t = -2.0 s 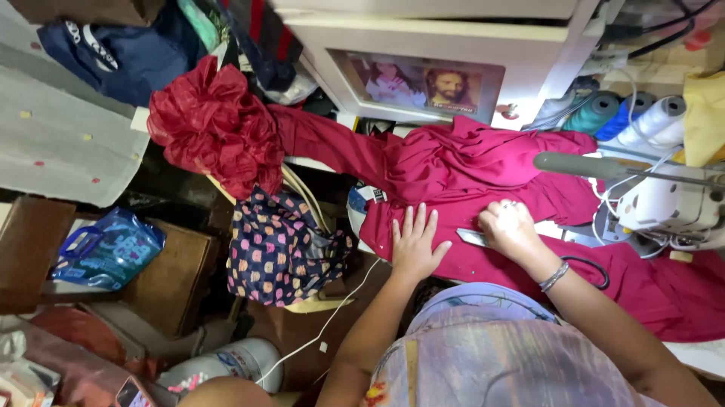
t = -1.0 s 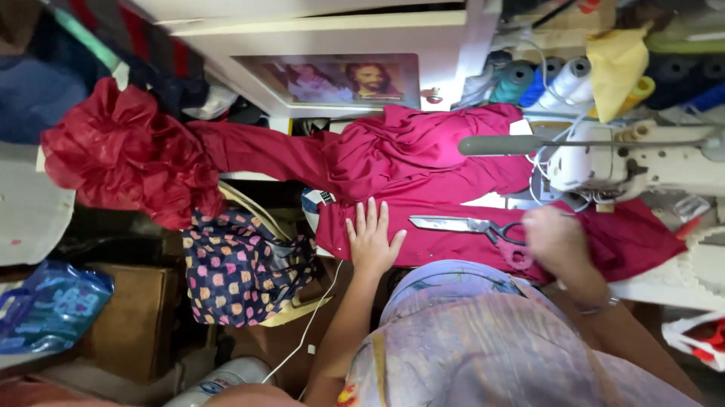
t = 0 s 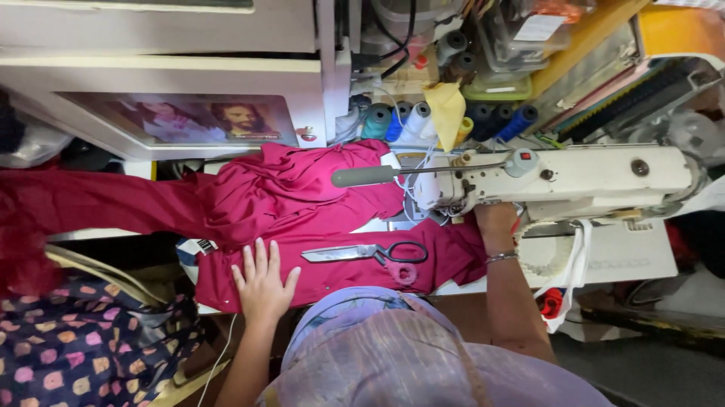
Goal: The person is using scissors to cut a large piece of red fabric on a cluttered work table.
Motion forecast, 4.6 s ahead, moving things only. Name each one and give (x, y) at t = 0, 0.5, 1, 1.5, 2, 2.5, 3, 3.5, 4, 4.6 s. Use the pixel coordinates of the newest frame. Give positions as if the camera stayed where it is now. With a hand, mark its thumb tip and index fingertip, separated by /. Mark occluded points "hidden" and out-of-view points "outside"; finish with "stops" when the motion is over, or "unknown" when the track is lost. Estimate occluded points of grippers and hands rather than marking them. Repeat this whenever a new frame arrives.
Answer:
large metal scissors with pink-wrapped handle: (369, 252) (369, 252) (369, 252) (369, 252) (371, 250) (371, 249) (371, 247) (352, 255) stops
left hand: (298, 269)/(274, 243) (299, 270)/(274, 242) (301, 265)/(278, 240) (301, 266)/(277, 240) (299, 268)/(274, 240) (300, 266)/(275, 240) (299, 265)/(275, 238) (301, 267)/(276, 240) (305, 264)/(283, 238) (265, 220)/(259, 203)
right hand: (489, 191)/(494, 198) (483, 208)/(488, 215) (454, 229)/(458, 235) (433, 246)/(440, 258) (411, 254)/(420, 258) (404, 256)/(415, 262) (391, 244)/(400, 250) (306, 232)/(294, 219) (313, 202)/(301, 194) (354, 250)/(351, 233)

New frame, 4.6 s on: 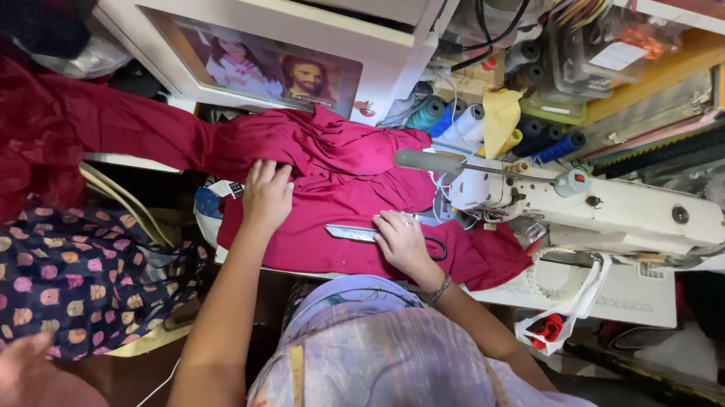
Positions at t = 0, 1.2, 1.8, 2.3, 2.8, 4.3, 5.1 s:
large metal scissors with pink-wrapped handle: (372, 236) (372, 236) (372, 236) (396, 237) (398, 239) (403, 233) (389, 232)
large red fabric garment: (328, 192) (311, 195) (320, 189) stops
left hand: (291, 185)/(289, 167) (301, 245)/(279, 215) (308, 208)/(296, 183) (297, 213)/(276, 186) (314, 230)/(294, 202) (355, 254)/(336, 223) (355, 253)/(334, 225)
right hand: (372, 234)/(373, 217) (318, 194)/(308, 182) (345, 195)/(334, 182) (398, 234)/(405, 231) (429, 261)/(426, 249) (426, 258)/(440, 242) (408, 257)/(415, 243)

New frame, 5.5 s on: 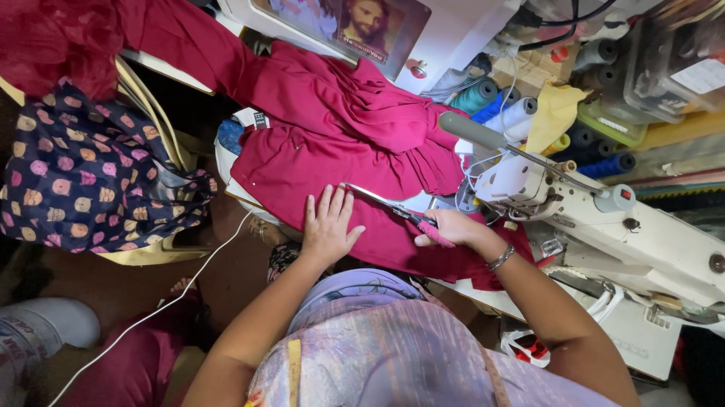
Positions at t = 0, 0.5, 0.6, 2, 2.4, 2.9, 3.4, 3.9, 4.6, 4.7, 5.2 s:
large metal scissors with pink-wrapped handle: (403, 213) (403, 214) (403, 214) (388, 209) (391, 209) (385, 206) (376, 204) (376, 206) (362, 199) stops
left hand: (365, 227)/(351, 194) (365, 227)/(352, 193) (365, 226)/(351, 194) (366, 228)/(352, 195) (365, 228)/(352, 195) (345, 209)/(325, 174) (343, 211)/(317, 173) stops
right hand: (415, 247)/(428, 233) (415, 247)/(433, 235) (415, 248)/(433, 235) (400, 242)/(415, 234) (403, 242)/(419, 235) (395, 239)/(411, 233) (383, 233)/(401, 229) (388, 236)/(406, 231) (368, 228)/(388, 224) (368, 228)/(388, 225) (374, 227)/(394, 225)

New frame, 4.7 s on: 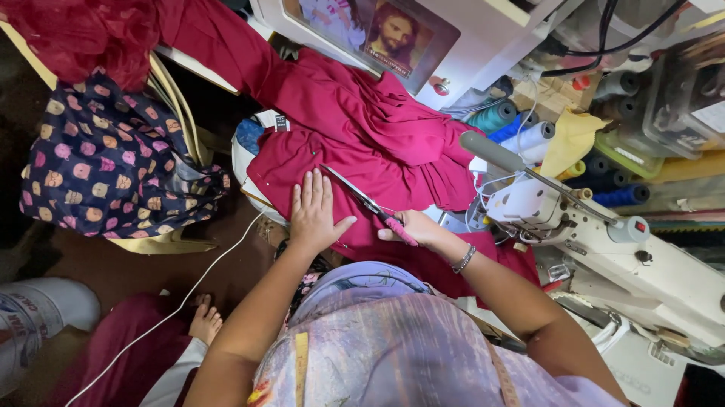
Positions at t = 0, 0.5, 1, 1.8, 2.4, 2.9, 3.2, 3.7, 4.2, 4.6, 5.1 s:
large metal scissors with pink-wrapped handle: (374, 208) (377, 210) (376, 211) (378, 212) (382, 217) (366, 155) (374, 142) (397, 166) (423, 248) (441, 244) (430, 240)
large red fabric garment: (362, 164) (362, 164) (362, 164) (362, 164) (362, 164) (356, 176) (355, 172) (362, 183) (366, 178) (369, 172) (376, 162)
left hand: (357, 219)/(327, 178) (356, 218)/(327, 177) (356, 219)/(328, 177) (356, 220)/(328, 178) (350, 217)/(329, 179) (326, 208)/(323, 167) (354, 231)/(344, 190) (339, 214)/(341, 198) (323, 200)/(318, 156) (314, 136)/(308, 84) (349, 81)/(357, 67)
right hand: (378, 237)/(397, 235) (383, 236)/(403, 236) (381, 234)/(403, 236) (384, 239)/(405, 239) (387, 243)/(407, 241) (374, 193)/(391, 184) (405, 170)/(405, 166) (431, 202)/(429, 195) (449, 277)/(444, 263) (463, 279)/(464, 260) (435, 167)/(411, 181)

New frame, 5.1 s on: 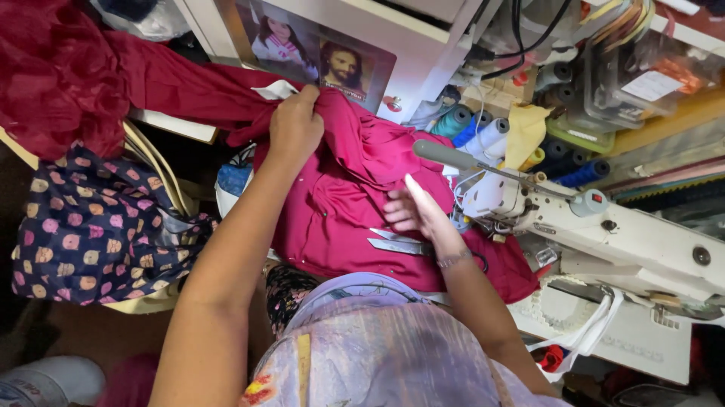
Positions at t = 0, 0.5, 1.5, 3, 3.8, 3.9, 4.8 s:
large metal scissors with pink-wrapped handle: (419, 246) (419, 246) (419, 246) (419, 246) (446, 258) (445, 259) (394, 259)
large red fabric garment: (351, 181) (356, 179) (334, 192) (357, 191) (364, 197) stops
left hand: (311, 112)/(317, 98) (294, 167)/(280, 120) (233, 199)/(225, 208) (326, 225)/(322, 190) (332, 238)/(323, 201) (331, 236)/(322, 201) (316, 217)/(305, 195)
right hand: (406, 176)/(388, 193) (450, 145)/(438, 151) (355, 195)/(352, 179) (413, 209)/(408, 195) (454, 270)/(451, 249) (455, 271)/(452, 252) (401, 251)/(395, 245)

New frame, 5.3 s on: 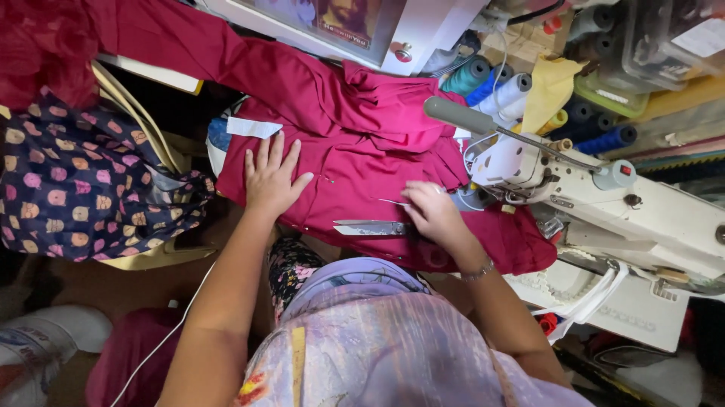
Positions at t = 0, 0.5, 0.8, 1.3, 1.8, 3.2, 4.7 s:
large metal scissors with pink-wrapped handle: (399, 228) (402, 227) (403, 226) (407, 230) (436, 215) (391, 210) (375, 205)
left hand: (311, 175)/(298, 143) (322, 182)/(308, 149) (327, 193)/(319, 160) (329, 203)/(322, 172) (355, 226)/(353, 198) (336, 203)/(315, 177) (336, 205)/(311, 178)
right hand: (405, 207)/(401, 195) (427, 241)/(418, 227) (433, 251)/(430, 238) (437, 251)/(443, 245) (460, 248)/(471, 234) (412, 243)/(425, 229) (391, 238)/(409, 228)

